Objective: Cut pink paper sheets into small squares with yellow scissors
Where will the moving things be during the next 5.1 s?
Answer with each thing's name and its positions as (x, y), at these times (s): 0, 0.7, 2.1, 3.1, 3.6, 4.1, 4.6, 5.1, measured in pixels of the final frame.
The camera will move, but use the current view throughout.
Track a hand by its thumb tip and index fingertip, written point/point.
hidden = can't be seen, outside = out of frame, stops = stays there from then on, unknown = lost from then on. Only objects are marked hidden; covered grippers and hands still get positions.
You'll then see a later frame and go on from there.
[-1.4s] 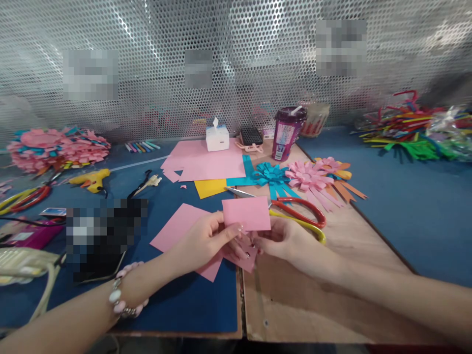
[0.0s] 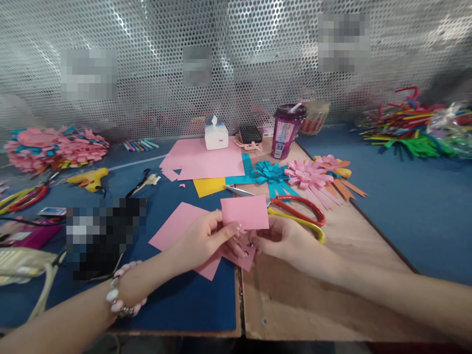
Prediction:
scissors with yellow and red handles: (280, 206) (280, 206) (280, 206) (280, 206) (270, 207) (274, 209) (258, 185) (251, 176)
small pink paper sheet: (245, 212) (245, 212) (245, 213) (245, 211) (229, 214) (232, 215) (244, 241) (243, 287)
left hand: (242, 225)/(241, 229) (242, 225)/(242, 228) (242, 225)/(240, 231) (235, 215)/(242, 213) (229, 208)/(225, 206) (227, 210)/(224, 200) (241, 230)/(245, 226) (250, 258)/(257, 256)
right hand: (248, 238)/(247, 239) (247, 238)/(246, 239) (245, 238)/(243, 238) (255, 226)/(251, 232) (285, 214)/(285, 218) (282, 218)/(295, 217) (272, 214)/(259, 205) (263, 228)/(254, 205)

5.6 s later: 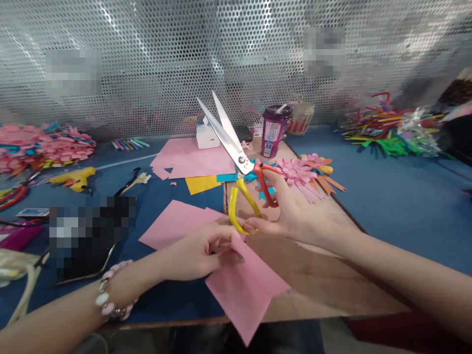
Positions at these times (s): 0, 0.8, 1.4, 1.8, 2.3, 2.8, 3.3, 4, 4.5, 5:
scissors with yellow and red handles: (243, 166) (267, 158) (290, 179) (296, 196) (294, 200) (291, 208) (293, 206) (292, 208) (291, 208) (287, 208)
small pink paper sheet: (246, 285) (223, 219) (211, 191) (214, 188) (222, 197) (225, 201) stops
left hand: (244, 255)/(244, 256) (219, 203)/(217, 202) (200, 188)/(180, 177) (198, 188)/(201, 182) (214, 207)/(211, 182) (216, 212)/(213, 184) (216, 211)/(213, 183) (217, 212)/(214, 184) (217, 214)/(214, 182) (215, 215)/(214, 180)
right hand: (248, 219)/(252, 175) (275, 194)/(278, 159) (289, 190)/(291, 189) (302, 200)/(302, 204) (293, 208)/(292, 208) (289, 212)/(284, 213) (292, 211)/(282, 211) (292, 213)/(283, 213) (291, 212)/(288, 215) (288, 211)/(290, 217)

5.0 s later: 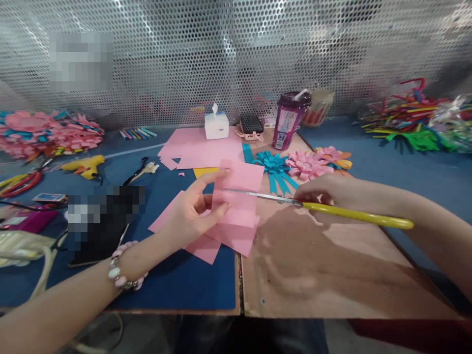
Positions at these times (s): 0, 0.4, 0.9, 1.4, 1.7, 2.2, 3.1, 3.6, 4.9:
left hand: (227, 208)/(226, 172) (228, 207)/(226, 171) (229, 206)/(213, 154) (228, 204)/(204, 149) (227, 205)/(204, 152) (226, 204)/(205, 151) (223, 200)/(205, 151) (223, 201)/(222, 174) (223, 200)/(224, 168)
right hand: (304, 207)/(305, 213) (303, 210)/(302, 213) (303, 209)/(300, 214) (300, 211)/(305, 216) (300, 212)/(306, 217) (302, 213)/(307, 216) (293, 213)/(302, 215) (293, 212)/(304, 214) (292, 209)/(306, 213)

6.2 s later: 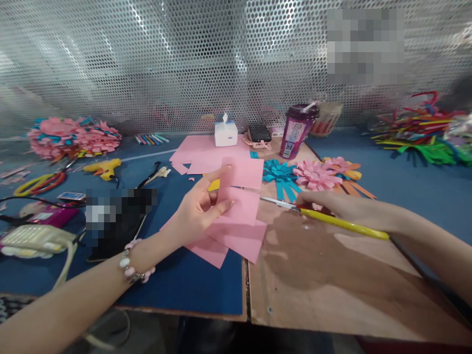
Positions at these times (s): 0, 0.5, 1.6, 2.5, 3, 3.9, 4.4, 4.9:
scissors with yellow and red handles: (302, 210) (311, 207) (310, 213) (301, 218) (300, 219) (298, 189) (297, 190) (313, 167)
small pink paper sheet: (240, 192) (238, 193) (249, 200) (254, 207) (254, 209) (224, 183) stops
left hand: (232, 205)/(229, 168) (231, 201)/(223, 163) (239, 214)/(231, 173) (245, 222)/(240, 180) (244, 222)/(239, 183) (221, 181)/(221, 178) (215, 186)/(214, 183) (240, 249)/(245, 219)
right hand: (301, 219)/(302, 217) (310, 211)/(310, 217) (306, 219)/(308, 219) (302, 221)/(302, 224) (302, 218)/(308, 224) (295, 191)/(309, 198) (295, 192)/(310, 197) (298, 182)/(310, 178)

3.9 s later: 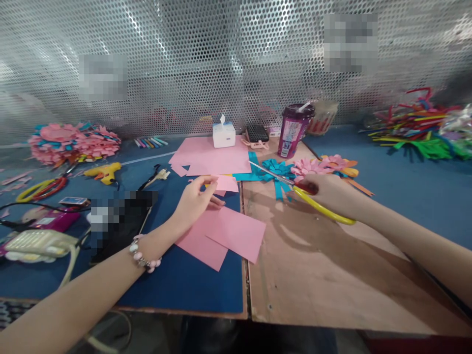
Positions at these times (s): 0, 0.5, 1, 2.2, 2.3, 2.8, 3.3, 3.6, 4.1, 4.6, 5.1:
scissors with yellow and red handles: (296, 188) (295, 189) (309, 166) (269, 220) (271, 221) (268, 214) (272, 207) (267, 217) (269, 217) (274, 208) (277, 205)
small pink paper sheet: (237, 233) (237, 233) (239, 236) (238, 197) (242, 200) (248, 220) (249, 225) (250, 231) (254, 229) (253, 224) (255, 225)
left hand: (219, 182)/(219, 179) (213, 187)/(213, 184) (239, 248)/(244, 219) (228, 217)/(236, 212) (230, 217)/(238, 209) (240, 202)/(256, 206) (252, 229)/(253, 214) (256, 234)/(252, 232) (250, 219)/(249, 218) (249, 219)/(252, 211) (247, 218)/(252, 211)
right hand: (292, 189)/(307, 196) (293, 190)/(308, 195) (295, 180)/(307, 177) (277, 226)/(275, 209) (280, 226)/(274, 207) (275, 231)/(268, 208) (269, 224)/(271, 202) (265, 233)/(265, 215) (265, 230)/(265, 212) (264, 225)/(273, 205) (267, 226)/(275, 205)

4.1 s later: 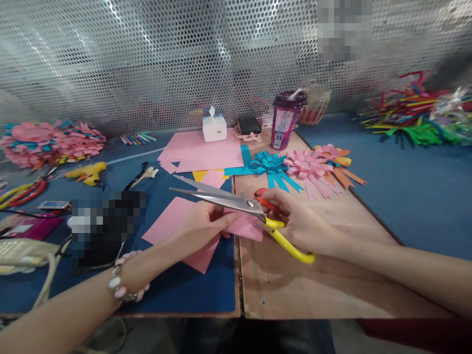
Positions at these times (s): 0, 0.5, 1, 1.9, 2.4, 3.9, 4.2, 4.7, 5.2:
scissors with yellow and red handles: (260, 211) (264, 202) (268, 199) (270, 199) (271, 199) (273, 200) (273, 199) (273, 199) (270, 202)
right hand: (256, 226)/(256, 207) (255, 221)/(264, 199) (257, 221)/(265, 199) (264, 217)/(267, 200) (263, 216)/(266, 199) (257, 220)/(267, 201) (258, 219)/(267, 200) (260, 218)/(267, 201) (263, 221)/(265, 201)

